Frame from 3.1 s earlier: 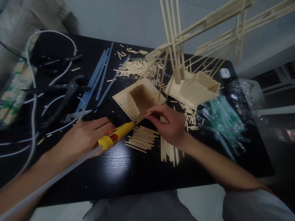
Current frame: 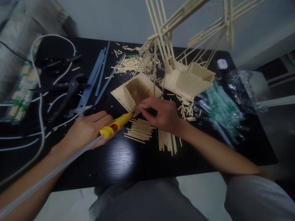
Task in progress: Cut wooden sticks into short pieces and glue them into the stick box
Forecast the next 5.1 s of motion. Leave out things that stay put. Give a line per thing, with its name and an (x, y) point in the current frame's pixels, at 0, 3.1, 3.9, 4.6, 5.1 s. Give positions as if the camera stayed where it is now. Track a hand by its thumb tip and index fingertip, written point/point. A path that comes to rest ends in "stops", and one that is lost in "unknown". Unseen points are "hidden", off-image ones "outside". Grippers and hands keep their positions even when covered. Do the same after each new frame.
yellow hot glue gun: (116, 125) hidden hidden (89, 107) (90, 108)
right hand: (142, 107)/(142, 111) (144, 106)/(136, 107) (148, 97)/(143, 95) (139, 125)/(139, 124) (140, 122)/(136, 122)

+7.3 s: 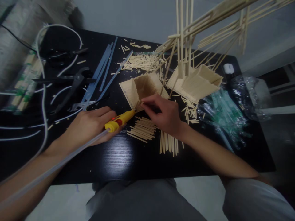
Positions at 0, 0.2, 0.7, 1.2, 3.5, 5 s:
right hand: (144, 104)/(141, 103) (144, 105)/(141, 104) (143, 105)/(140, 105) (143, 104)/(140, 105) (147, 104)/(139, 104) (148, 120)/(144, 121)

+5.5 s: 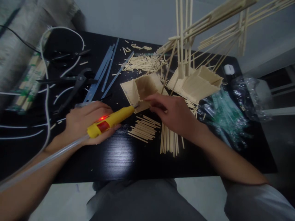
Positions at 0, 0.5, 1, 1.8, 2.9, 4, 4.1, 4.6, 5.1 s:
yellow hot glue gun: (111, 122) (122, 121) stops
short wooden stick: (145, 102) (146, 105) (143, 107) (141, 105) stops
left hand: (116, 123)/(114, 119) (120, 124)/(118, 121) stops
right hand: (153, 107)/(144, 101) (150, 105)/(151, 104) (147, 105)/(147, 105) (145, 103)/(145, 102) (147, 103)/(143, 107) stops

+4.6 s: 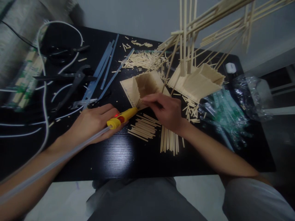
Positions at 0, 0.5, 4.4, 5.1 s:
yellow hot glue gun: (122, 118) (122, 119) hidden (117, 121)
right hand: (147, 101)/(142, 103) (148, 101)/(144, 103) (156, 95)/(154, 95) (156, 96)/(154, 98)

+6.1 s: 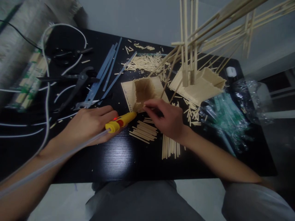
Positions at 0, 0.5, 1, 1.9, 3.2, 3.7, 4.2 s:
yellow hot glue gun: (121, 122) (122, 123) (123, 125) (120, 123) (114, 122) stops

